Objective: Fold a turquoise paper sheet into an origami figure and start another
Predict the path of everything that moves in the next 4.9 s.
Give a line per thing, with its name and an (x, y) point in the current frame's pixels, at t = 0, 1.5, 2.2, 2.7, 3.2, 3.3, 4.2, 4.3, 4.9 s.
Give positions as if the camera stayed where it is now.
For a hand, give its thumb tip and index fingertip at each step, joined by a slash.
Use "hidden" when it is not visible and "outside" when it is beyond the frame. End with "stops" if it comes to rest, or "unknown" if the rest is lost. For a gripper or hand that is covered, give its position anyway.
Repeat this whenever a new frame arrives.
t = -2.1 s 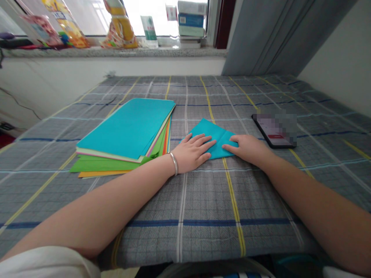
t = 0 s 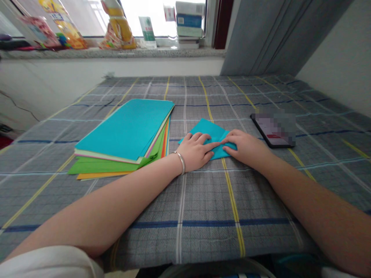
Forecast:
left hand: (214, 153)/(220, 143) (217, 157)/(218, 145) (212, 160)/(217, 141) (198, 154)/(210, 142) (216, 160)/(222, 140) (216, 160)/(223, 144) (216, 160)/(223, 147) (216, 160)/(223, 147) (206, 161)/(217, 146)
right hand: (225, 147)/(221, 145) (216, 156)/(220, 143) (218, 157)/(221, 142) (218, 158)/(220, 142) (219, 156)/(221, 142) (220, 155)/(222, 141) (243, 156)/(254, 157) (245, 156)/(255, 156) (254, 155)/(249, 154)

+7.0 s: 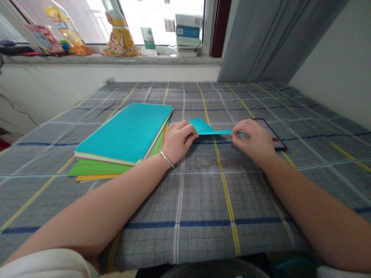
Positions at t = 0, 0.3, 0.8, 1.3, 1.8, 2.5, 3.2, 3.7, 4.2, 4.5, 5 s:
folded turquoise paper sheet: (204, 129) (204, 128) (205, 130) (208, 133) (208, 133) (209, 127) (208, 132) (207, 131) (205, 128) (207, 114) (205, 113)
left hand: (198, 135)/(195, 137) (197, 135)/(194, 137) (198, 136)/(196, 139) (211, 146)/(206, 147) (205, 141)/(200, 145) (200, 138)/(195, 140) (208, 145)/(204, 145) (203, 139)/(199, 140) (197, 133)/(194, 136) (187, 121)/(182, 124) (183, 123)/(178, 113)
right hand: (235, 135)/(233, 136) (237, 133)/(235, 134) (227, 138)/(227, 132) (213, 145)/(214, 147) (219, 142)/(220, 144) (237, 129)/(238, 132) (220, 144)/(219, 145) (228, 142)/(228, 145) (236, 143)/(226, 129) (223, 147)/(220, 125) (223, 134)/(224, 122)

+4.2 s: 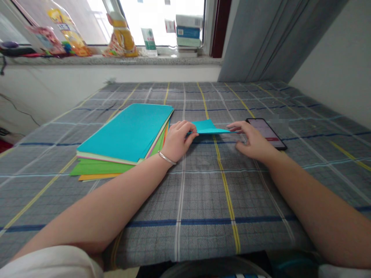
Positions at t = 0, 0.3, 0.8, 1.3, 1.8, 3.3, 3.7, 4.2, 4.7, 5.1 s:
folded turquoise paper sheet: (206, 127) (208, 114) (205, 113) (212, 125) (214, 140) (213, 146) stops
left hand: (198, 133)/(195, 136) (187, 121)/(183, 124) (184, 122)/(179, 113) (197, 132)/(181, 117) (203, 149)/(206, 138) (208, 159)/(209, 141) (205, 165)/(211, 143) (207, 158)/(209, 142) (209, 161)/(209, 142) (209, 164)/(208, 139)
right hand: (237, 143)/(227, 129) (224, 147)/(220, 124) (224, 134)/(224, 122) (231, 127)/(234, 126) (228, 141)/(230, 124) (227, 154)/(224, 155) (220, 149)/(221, 149) (215, 146)/(217, 143) (215, 146)/(217, 140) (218, 146)/(215, 140)

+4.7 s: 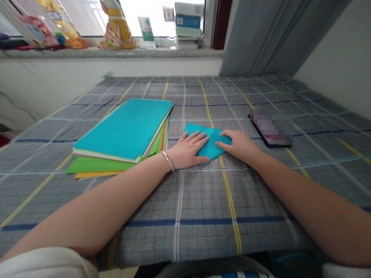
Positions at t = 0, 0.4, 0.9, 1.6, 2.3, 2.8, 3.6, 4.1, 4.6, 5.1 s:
right hand: (216, 143)/(217, 137) (219, 143)/(215, 137) (219, 142)/(213, 141) (219, 142)/(212, 141) (219, 142)/(213, 140) (215, 145)/(213, 141) (211, 154)/(213, 141) stops

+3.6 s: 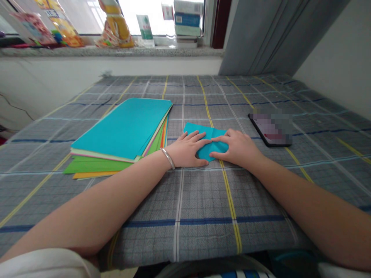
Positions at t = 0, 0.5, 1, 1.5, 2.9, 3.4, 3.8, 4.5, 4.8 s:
folded turquoise paper sheet: (210, 142) (210, 142) (211, 141) (211, 141) (215, 142) (216, 142) (211, 142) (212, 135) (213, 133)
left hand: (209, 165)/(212, 139) (206, 152)/(208, 136) (210, 159)/(209, 145) (212, 158)/(213, 140) (210, 161)/(213, 141) (208, 163)/(213, 141) (199, 162)/(210, 138) (213, 148)/(206, 149) (215, 147)/(209, 149)
right hand: (211, 154)/(213, 141) (210, 154)/(213, 140) (210, 153)/(214, 141) (210, 153)/(214, 140) (239, 145)/(232, 133) (243, 136)/(234, 120) (217, 158)/(213, 155) (221, 145)/(218, 147) (218, 144)/(215, 150)

